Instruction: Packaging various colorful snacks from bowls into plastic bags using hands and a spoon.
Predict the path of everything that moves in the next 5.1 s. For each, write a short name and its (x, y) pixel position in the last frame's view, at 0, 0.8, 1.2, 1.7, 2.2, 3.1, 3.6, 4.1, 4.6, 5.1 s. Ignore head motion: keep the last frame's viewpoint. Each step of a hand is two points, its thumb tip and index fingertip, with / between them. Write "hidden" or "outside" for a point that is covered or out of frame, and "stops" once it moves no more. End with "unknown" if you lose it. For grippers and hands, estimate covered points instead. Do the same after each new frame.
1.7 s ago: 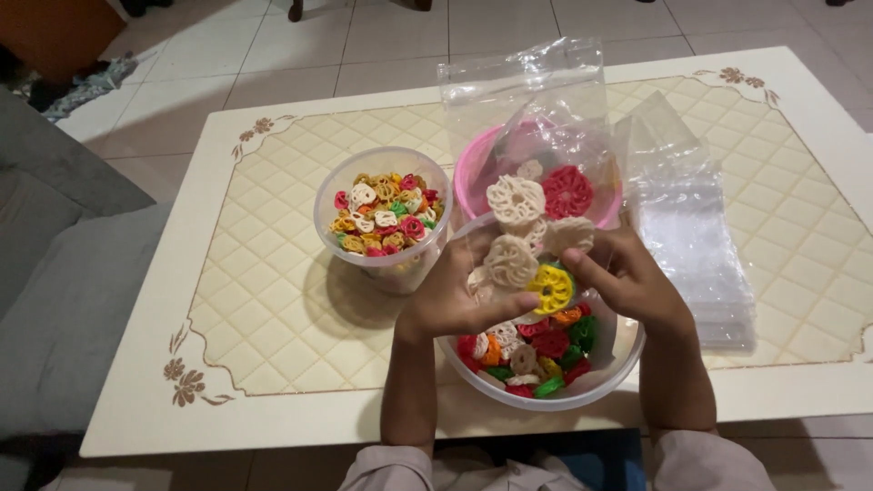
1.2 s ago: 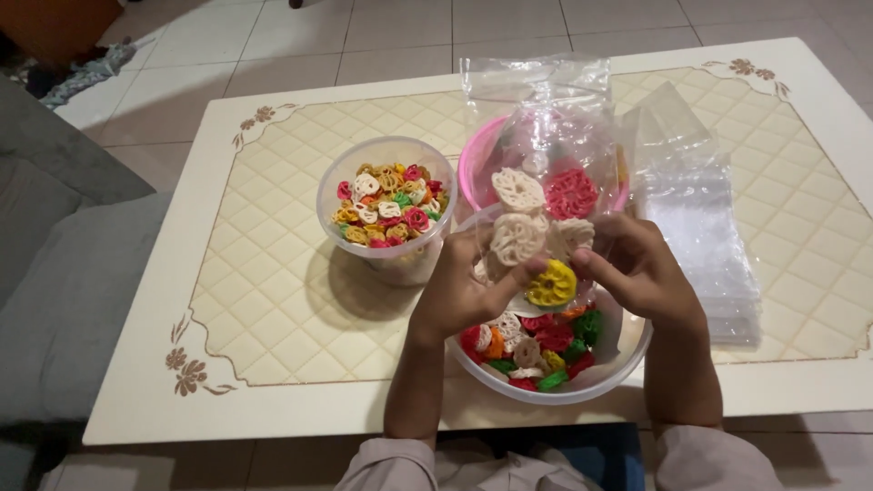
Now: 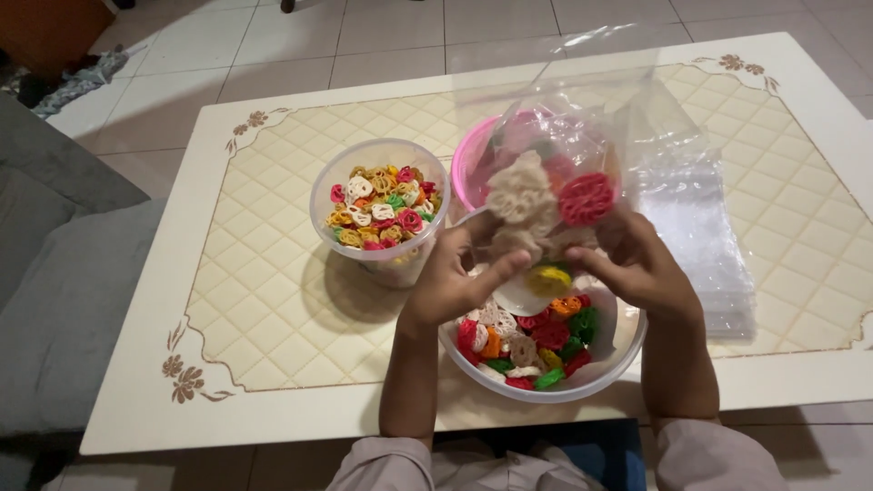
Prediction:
clear plastic bag of colorful crackers: (548, 180) (548, 213) (549, 214) (555, 230) (565, 238) (542, 165) (550, 168) (550, 161) (532, 203) (520, 214)
left hand: (533, 261)/(533, 217) (533, 261)/(531, 230) (530, 266)/(529, 225) (543, 278)/(545, 230) (552, 287)/(552, 231) (535, 267)/(525, 208) (545, 277)/(517, 212) (536, 254)/(516, 199) (553, 305)/(569, 253) (521, 235)/(571, 264)
right hand: (563, 264)/(551, 220) (563, 259)/(559, 264) (565, 256)/(541, 232) (552, 269)/(597, 206) (556, 265)/(560, 245) (550, 270)/(541, 217) (545, 262)/(539, 236) (559, 255)/(553, 248) (549, 298)/(599, 299) (567, 292)/(576, 300)

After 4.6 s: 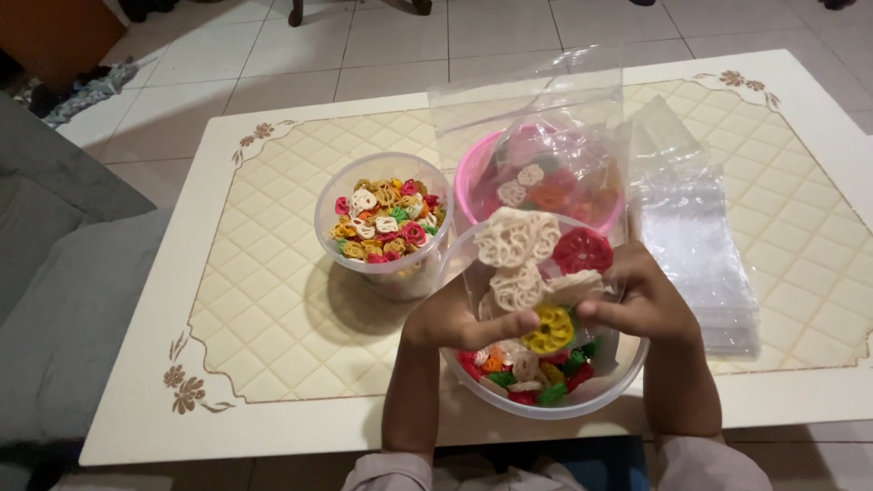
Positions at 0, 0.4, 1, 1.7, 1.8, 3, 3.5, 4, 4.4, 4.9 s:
clear plastic bag of colorful crackers: (537, 215) (525, 226) (520, 222) (505, 214) (502, 214) (512, 210) (529, 214) (562, 220) (547, 203) (541, 181)
left hand: (558, 316)/(574, 265) (526, 247)/(575, 275) (547, 302)/(557, 285) (500, 258)/(524, 261) (498, 254)/(519, 254) (530, 289)/(540, 245) (515, 255)/(537, 238) (527, 273)/(535, 243) (534, 276)/(523, 221) (535, 267)/(521, 228)
right hand: (554, 309)/(603, 311) (571, 304)/(581, 311) (572, 288)/(571, 306) (574, 268)/(587, 278) (572, 271)/(596, 281) (566, 254)/(592, 271) (572, 255)/(586, 210) (568, 280)/(569, 254) (569, 265)/(574, 204) (569, 261)/(565, 192)

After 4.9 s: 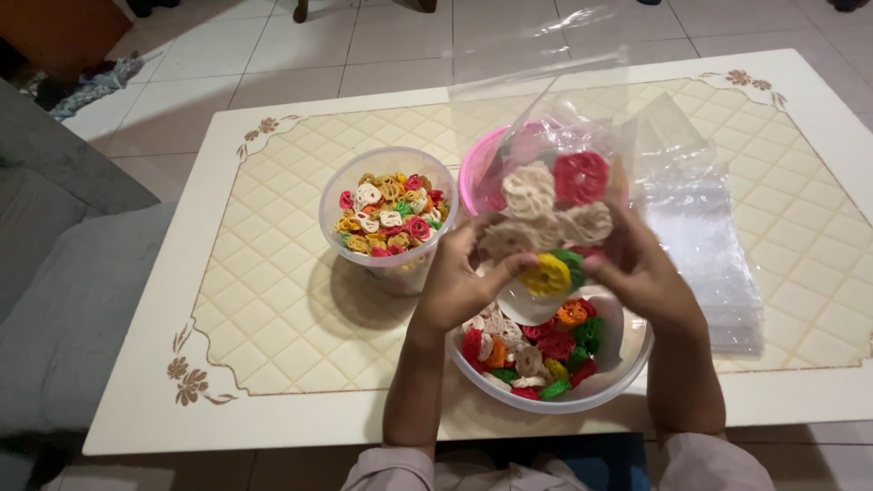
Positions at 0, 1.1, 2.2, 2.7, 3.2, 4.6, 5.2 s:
clear plastic bag of colorful crackers: (546, 180) (550, 186) (551, 214) (542, 202) (484, 263) (433, 282) (461, 265)
white plastic spoon: (546, 300) (546, 300) (546, 300) (546, 300) (546, 300) (528, 252) (548, 295)
left hand: (540, 266)/(526, 228) (531, 269)/(537, 245) (540, 285)/(521, 214) (542, 274)/(535, 228) (439, 266)/(520, 190) (506, 327)/(424, 227) (524, 295)/(476, 191)
right hand: (573, 261)/(570, 192) (571, 266)/(554, 242) (560, 270)/(561, 241) (586, 228)/(578, 218) (549, 312)/(545, 307) (540, 252)/(526, 262) (573, 274)/(592, 290)

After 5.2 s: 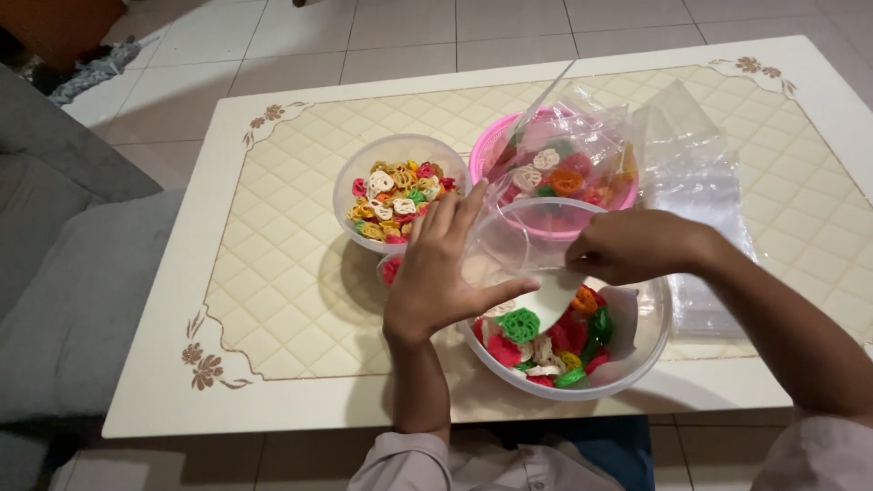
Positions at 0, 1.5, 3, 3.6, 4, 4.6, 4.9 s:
white plastic spoon: (557, 289) (552, 277) (598, 249) (600, 271) (645, 207) (584, 266) (559, 280)
red wheel cracker: hidden hidden (573, 263) (550, 279) (593, 210) (479, 266) (481, 266)
left hand: (535, 291)/(486, 184) (541, 287)/(505, 192) (539, 293)/(501, 192) (537, 290)/(502, 195) (539, 294)/(492, 193) stops
right hand: (581, 267)/(600, 283) (588, 266)/(585, 271) (634, 246)/(622, 255) (635, 262)/(624, 272) (698, 206)/(685, 210) (634, 252)/(630, 268) (583, 273)/(591, 286)

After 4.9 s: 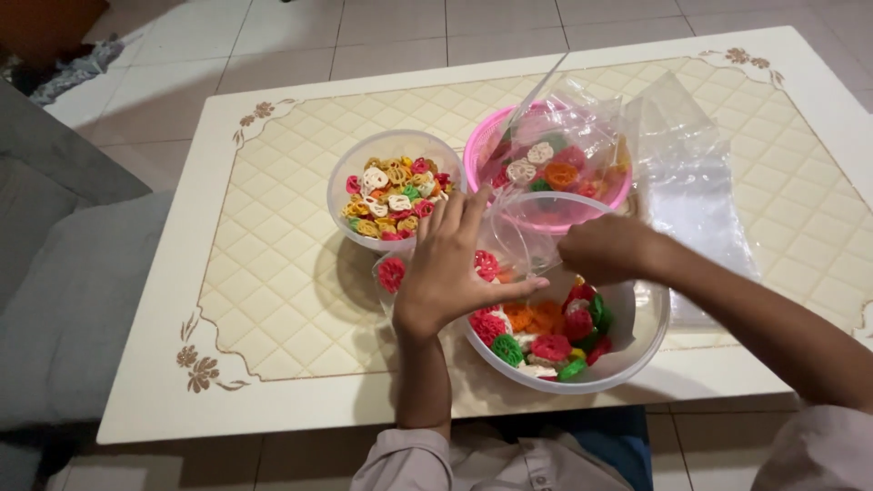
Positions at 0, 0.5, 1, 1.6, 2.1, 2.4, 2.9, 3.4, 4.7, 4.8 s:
clear plastic bag of colorful crackers: (477, 262) (480, 263) (478, 262) (477, 261) (449, 259) (502, 301) (562, 205) (560, 202) (548, 208) (551, 201)
white plastic spoon: (559, 277) (561, 307) (583, 253) (629, 201) (555, 284) (570, 299) (605, 331) stops
red wheel cracker: (483, 265) (484, 267) (482, 265) (483, 268) (451, 269) (510, 337) (582, 215) (582, 212) (560, 188) (565, 180)
orange wheel cracker: hidden (521, 340) (547, 274) (584, 196) (419, 258) (472, 307) (536, 210) (522, 219) (514, 212) (519, 209)
left hand: (543, 290)/(487, 187) (543, 291)/(488, 188) (542, 289)/(485, 188) (543, 290)/(485, 186) (529, 290)/(391, 203) (554, 395)/(418, 231) (544, 279)/(528, 197) (552, 278)/(546, 228) (558, 288)/(556, 283) (554, 289)/(556, 281)
right hand: (583, 269)/(592, 282) (578, 286)/(605, 295) (617, 243)/(607, 251) (684, 208)/(664, 207) (571, 303)/(551, 272) (538, 375)/(471, 305) (583, 246)/(568, 184) (584, 266)/(580, 279) (588, 270)/(557, 257) (580, 285)/(546, 260)

